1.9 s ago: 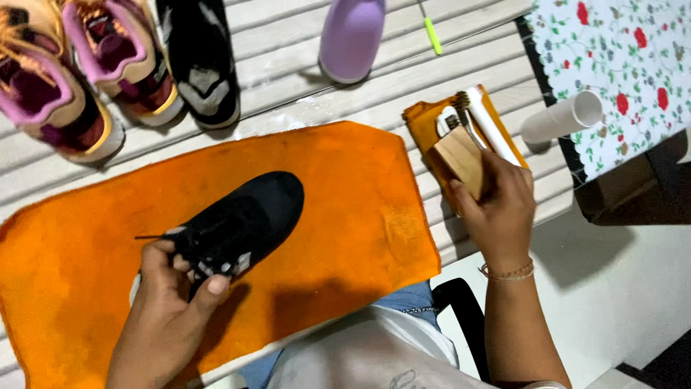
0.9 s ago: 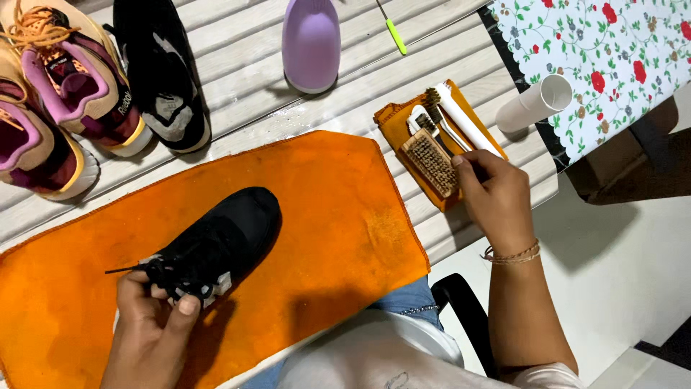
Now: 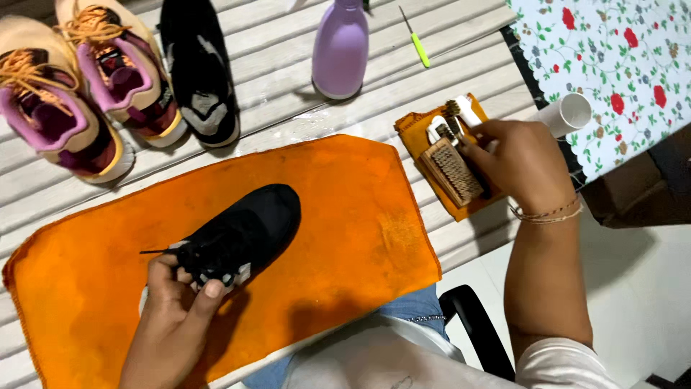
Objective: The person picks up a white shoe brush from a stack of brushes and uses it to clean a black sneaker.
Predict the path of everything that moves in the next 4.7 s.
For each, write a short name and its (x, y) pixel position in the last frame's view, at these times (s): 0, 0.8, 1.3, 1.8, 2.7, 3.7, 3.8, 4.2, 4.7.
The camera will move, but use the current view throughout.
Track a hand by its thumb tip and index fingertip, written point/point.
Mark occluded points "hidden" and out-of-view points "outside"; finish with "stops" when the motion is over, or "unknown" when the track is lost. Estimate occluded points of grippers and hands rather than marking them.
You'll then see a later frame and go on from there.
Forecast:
black sneaker with white N logo: (232, 240) (231, 242) (233, 242) (234, 242) (214, 252) (212, 248) (212, 248) (216, 246) (223, 245)
white double-sided shoe brush: (473, 120) (473, 120) (473, 125) (483, 119) (308, 221) (315, 192) (318, 191) (303, 197) (307, 193)
slim white long-handled brush: (463, 136) (467, 147) (475, 147) (484, 174) stops
left hand: (215, 281)/(189, 263) (211, 280)/(197, 259) (212, 283)/(197, 256) (211, 280)/(199, 254) (195, 266)/(209, 251) (189, 265)/(205, 249) (189, 267)/(201, 251) (192, 264)/(205, 249) (192, 264)/(203, 255)
right hand: (468, 147)/(472, 139) (473, 149)/(481, 148) (484, 157)/(484, 155) (493, 136)/(497, 119) (338, 230)/(320, 221) (330, 204)/(326, 190) (339, 205)/(330, 193) (319, 206)/(312, 191) (319, 201)/(313, 188)

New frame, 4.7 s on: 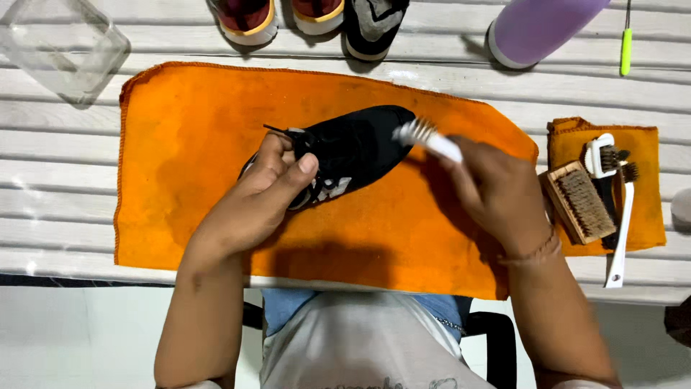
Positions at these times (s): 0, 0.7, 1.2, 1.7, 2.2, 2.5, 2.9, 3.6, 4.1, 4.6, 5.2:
black sneaker with white N logo: (331, 155) (333, 153) (331, 153) (328, 155) (336, 151) (327, 144) (317, 141) (308, 130) (308, 136) (310, 134) (305, 128)
white double-sided shoe brush: (441, 145) (451, 133) (454, 136) (440, 153) (410, 184) (391, 190) (416, 123) (396, 141) (387, 152) (373, 157) (388, 153)
left hand: (302, 157)/(303, 155) (306, 158)/(304, 155) (309, 159)/(310, 151) (309, 164)/(308, 155) (280, 137)/(303, 141) (234, 81)/(309, 115) (215, 62)/(316, 104) (189, 50)/(300, 91) (199, 57)/(307, 93) (217, 64)/(308, 88) (260, 87)/(261, 72)
right hand: (441, 159)/(439, 144) (458, 149)/(453, 126) (464, 158)/(457, 135) (443, 170)/(437, 154) (418, 200)/(415, 181) (405, 198)/(400, 176) (421, 153)/(419, 132) (404, 162)/(400, 140) (395, 176)/(391, 153) (383, 181)/(380, 162) (395, 176)/(390, 152)

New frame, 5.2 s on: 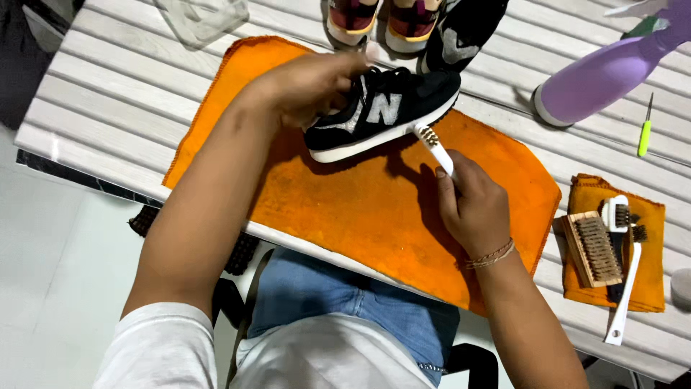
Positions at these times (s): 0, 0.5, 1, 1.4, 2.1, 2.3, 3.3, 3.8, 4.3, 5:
black sneaker with white N logo: (381, 110) (382, 109) (391, 122) (389, 119) (392, 119) (392, 117) (402, 121) stops
white double-sided shoe brush: (439, 153) (440, 151) (456, 147) (435, 163) (441, 159) (426, 165) (440, 161) (450, 160) (466, 148) (474, 145)
left hand: (373, 55)/(355, 62) (366, 116)/(365, 83) (371, 132)/(372, 95) (374, 135)/(375, 98) (378, 127)/(378, 95) (375, 124)/(376, 93) (389, 147)/(380, 98) (387, 149)/(382, 98) stops
right hand: (442, 173)/(442, 153) (442, 170)/(442, 150) (457, 166)/(458, 145) (437, 179)/(436, 161) (446, 176)/(444, 155) (439, 181)/(435, 152) (453, 175)/(454, 141) (464, 171)/(465, 140) (476, 162)/(481, 131) (479, 166)/(485, 143)

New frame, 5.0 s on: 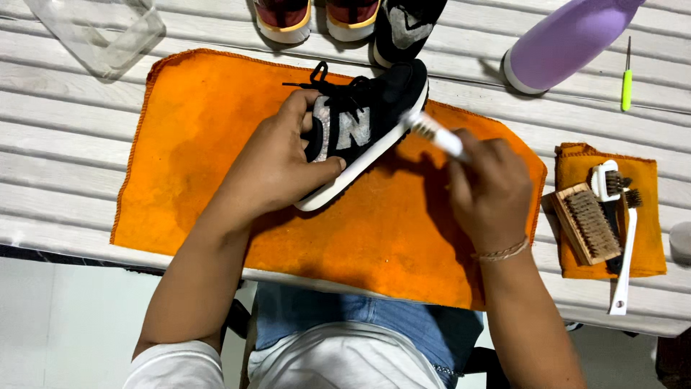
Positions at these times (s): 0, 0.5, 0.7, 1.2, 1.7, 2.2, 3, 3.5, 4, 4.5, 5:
white double-sided shoe brush: (443, 137) (435, 145) (419, 149) (403, 168) (395, 184) (387, 185) (411, 159) (420, 161) (456, 127) (433, 139) (417, 158)
right hand: (452, 159)/(454, 135) (446, 161)/(449, 133) (429, 162)/(431, 130) (419, 179)/(413, 155) (411, 191)/(404, 167) (406, 198)/(389, 170) (415, 179)/(413, 146) (420, 176)/(430, 160) (461, 145)/(464, 116) (438, 156)/(440, 129) (422, 169)/(417, 143)

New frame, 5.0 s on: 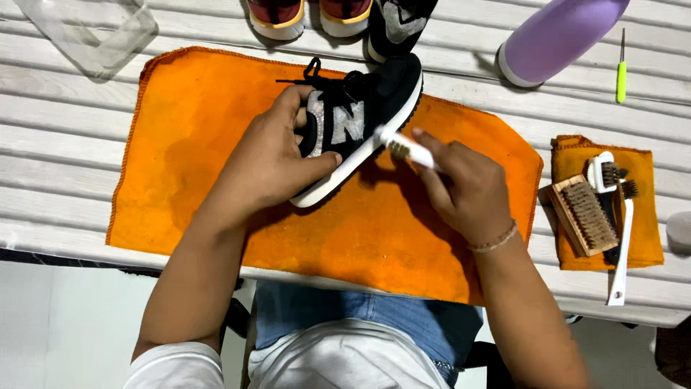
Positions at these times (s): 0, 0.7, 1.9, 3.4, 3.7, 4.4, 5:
white double-sided shoe brush: (415, 151) (429, 128) (451, 103) (448, 115) (443, 123) (386, 168) (398, 144)
left hand: (337, 157)/(323, 98) (333, 155)/(322, 99) (333, 155)/(324, 97) (335, 157)/(324, 99) (339, 159)/(325, 101) (337, 153)/(327, 98) (323, 137)/(324, 102)
right hand: (420, 163)/(414, 136) (438, 142)/(438, 119) (463, 117)/(458, 100) (462, 130)/(455, 113) (453, 137)/(450, 124) (404, 172)/(400, 150) (418, 151)/(414, 125)

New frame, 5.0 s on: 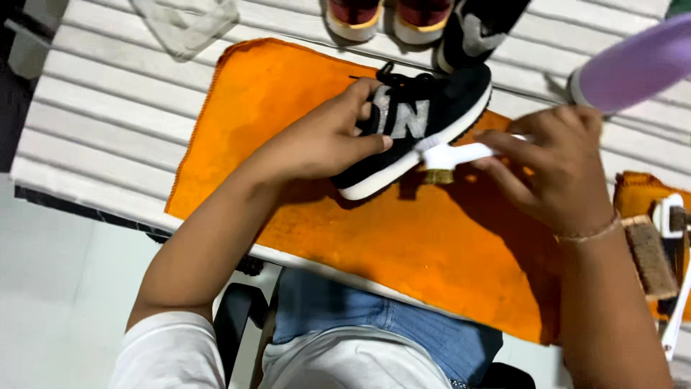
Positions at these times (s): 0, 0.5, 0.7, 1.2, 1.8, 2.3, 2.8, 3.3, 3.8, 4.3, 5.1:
white double-sided shoe brush: (459, 155) (460, 165) (439, 165) (481, 138) (434, 168) (423, 169) (453, 151) (449, 157) (452, 155) (457, 150) (520, 110)
left hand: (389, 137)/(393, 103) (392, 142)/(400, 103) (390, 135)/(400, 96) (383, 128)/(394, 94) (385, 147)/(398, 89) (382, 150)/(399, 92) (374, 141)/(393, 87) stops
right hand: (479, 164)/(479, 138) (474, 171)/(480, 148) (451, 171)/(452, 148) (492, 145)/(496, 125) (450, 173)/(451, 154) (436, 175)/(439, 153) (465, 158)/(474, 141) (461, 161)/(467, 144) (471, 164)/(472, 149) (470, 158)/(475, 141) (532, 120)/(541, 112)

